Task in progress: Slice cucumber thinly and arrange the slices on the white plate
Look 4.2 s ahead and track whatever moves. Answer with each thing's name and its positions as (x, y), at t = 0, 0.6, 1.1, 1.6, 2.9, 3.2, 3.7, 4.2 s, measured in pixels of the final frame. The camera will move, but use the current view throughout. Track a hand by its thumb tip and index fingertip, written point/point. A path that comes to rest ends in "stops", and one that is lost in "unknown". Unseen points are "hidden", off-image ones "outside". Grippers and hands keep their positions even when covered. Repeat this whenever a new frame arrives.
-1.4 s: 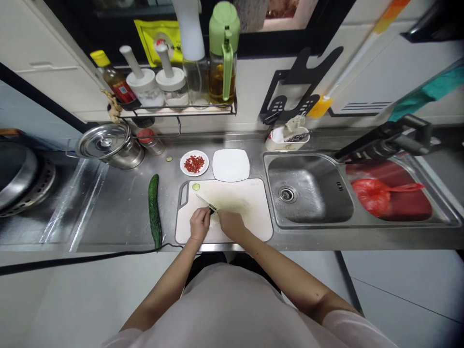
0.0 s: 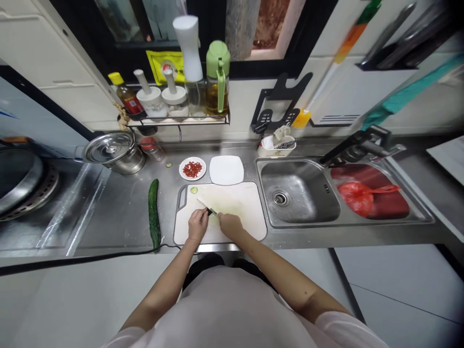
kitchen knife with black handle: (213, 212) (236, 214) (237, 217) (236, 211) (227, 210) (221, 213) (219, 216) (217, 216)
thin cucumber slice: hidden (229, 206) (230, 208) (206, 194) (198, 189) stops
left hand: (206, 212)/(209, 210) (213, 203)/(213, 198) (227, 205)/(228, 205) (203, 193)/(204, 192) (206, 210)/(207, 208) (207, 212)/(209, 209) stops
right hand: (223, 218)/(221, 219) (238, 222)/(237, 210) (238, 223)/(237, 211) (243, 219)/(243, 209) (231, 214)/(232, 214) (227, 218)/(226, 217) (225, 221)/(224, 219) (225, 223)/(223, 221)

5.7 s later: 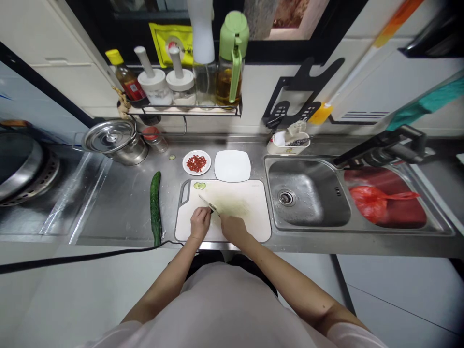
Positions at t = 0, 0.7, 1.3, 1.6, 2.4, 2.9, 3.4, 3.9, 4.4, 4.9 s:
kitchen knife with black handle: (216, 212) (216, 210) (215, 209) (215, 209) (214, 208) (216, 209) (233, 210) (239, 213) (242, 214) (245, 211)
thin cucumber slice: hidden hidden hidden hidden hidden hidden (226, 202) (228, 206) (216, 195) (208, 186)
left hand: (209, 211)/(212, 212) (208, 211)/(212, 211) (208, 211)/(212, 209) (208, 211)/(212, 209) (208, 210)/(212, 209) (208, 210)/(211, 207) (201, 207)/(200, 201) (225, 203)/(226, 202) (215, 193)/(214, 193) (204, 184)/(205, 185)
right hand: (225, 220)/(222, 219) (225, 219)/(222, 218) (224, 218)/(222, 217) (224, 218)/(222, 217) (223, 216)/(221, 216) (224, 215)/(223, 214) (244, 216)/(239, 207) (247, 217)/(242, 206) (250, 221)/(248, 210) (253, 218)/(251, 208)

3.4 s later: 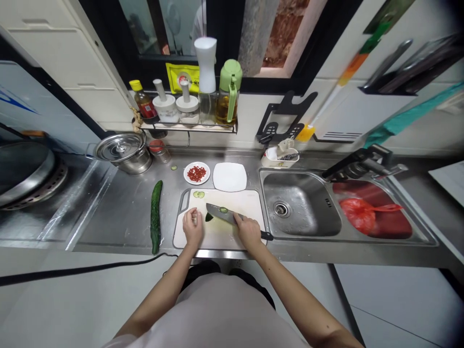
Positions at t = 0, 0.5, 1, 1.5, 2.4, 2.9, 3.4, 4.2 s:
kitchen knife with black handle: (230, 217) (235, 220) (238, 222) (241, 219) (239, 217) (235, 216) (223, 221) (219, 224)
thin cucumber slice: (223, 210) (225, 213) (214, 203) (206, 195) stops
left hand: (200, 213)/(199, 208) (222, 210)/(223, 209) (213, 201)/(212, 201) (203, 193)/(203, 194) (200, 193)/(201, 194) (203, 218)/(205, 215) (207, 218)/(209, 214) (207, 218)/(210, 218)
right hand: (241, 222)/(235, 214) (243, 224)/(238, 214) (246, 228)/(244, 218) (248, 225)/(247, 216) (246, 223)/(245, 216) (241, 221)/(240, 218) (229, 227)/(229, 226) (226, 232)/(225, 231)

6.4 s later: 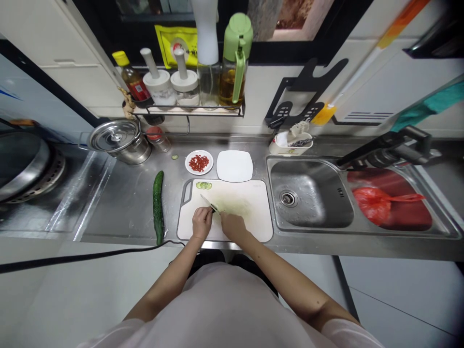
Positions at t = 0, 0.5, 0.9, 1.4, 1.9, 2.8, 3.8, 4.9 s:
kitchen knife with black handle: (217, 210) (217, 210) (216, 208) (217, 209) (230, 207) (242, 213) (244, 211) hidden
short cucumber end piece: (213, 210) (213, 210) (213, 209) (214, 209) (213, 210) (213, 210) (213, 210) (197, 206)
thin cucumber slice: hidden hidden hidden hidden (225, 199) (217, 194) (213, 186) (212, 187)
left hand: (210, 210)/(213, 210) (210, 210)/(214, 210) (210, 210)/(214, 209) (210, 210)/(214, 209) (200, 205)/(198, 199) (214, 193)/(215, 192) (210, 183)/(210, 184) (200, 206)/(195, 200)
right hand: (226, 220)/(223, 217) (225, 218)/(224, 217) (225, 216)/(223, 216) (224, 215)/(224, 215) (237, 215)/(235, 205) (247, 222)/(246, 210) (247, 219)/(247, 209) unknown

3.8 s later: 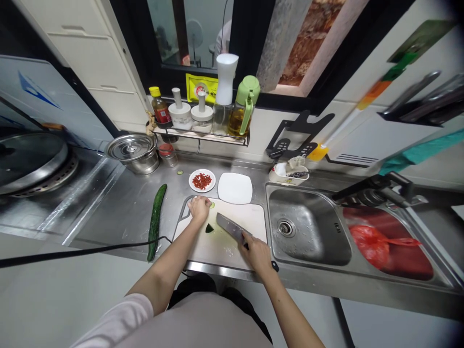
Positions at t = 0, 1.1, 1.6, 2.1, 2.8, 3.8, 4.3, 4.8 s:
kitchen knife with black handle: (239, 234) hidden (255, 242) (265, 243) (238, 237) (220, 238) stops
short cucumber end piece: (209, 228) (194, 223) (200, 225) (205, 229) (209, 229) stops
left hand: (209, 201)/(209, 203) (197, 223)/(193, 216) (202, 227)/(200, 219) (207, 231)/(205, 225) (209, 230)/(209, 228) (210, 230)/(210, 231) stops

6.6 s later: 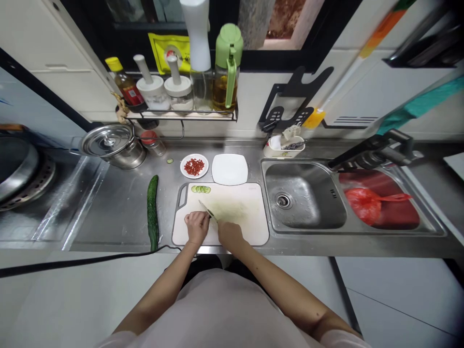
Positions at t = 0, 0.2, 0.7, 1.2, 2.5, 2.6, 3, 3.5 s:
kitchen knife with black handle: (214, 217) (214, 216) (212, 214) (211, 213) (238, 218) (239, 218) (243, 216) (243, 216)
thin cucumber slice: hidden hidden hidden hidden (228, 209) (225, 205) (212, 192) (211, 190)
left hand: (208, 215)/(208, 217) (207, 215)/(208, 217) (207, 215)/(209, 216) (208, 215)/(208, 215) (226, 206)/(227, 207) (223, 203)/(224, 205) (211, 191)/(212, 192) (208, 188)/(209, 189)
right hand: (223, 228)/(220, 227) (222, 226)/(220, 227) (221, 224)/(219, 224) (218, 221)/(217, 221) (242, 223)/(241, 212) (244, 223)/(243, 213) (250, 224)/(250, 216) (250, 223)/(249, 215)

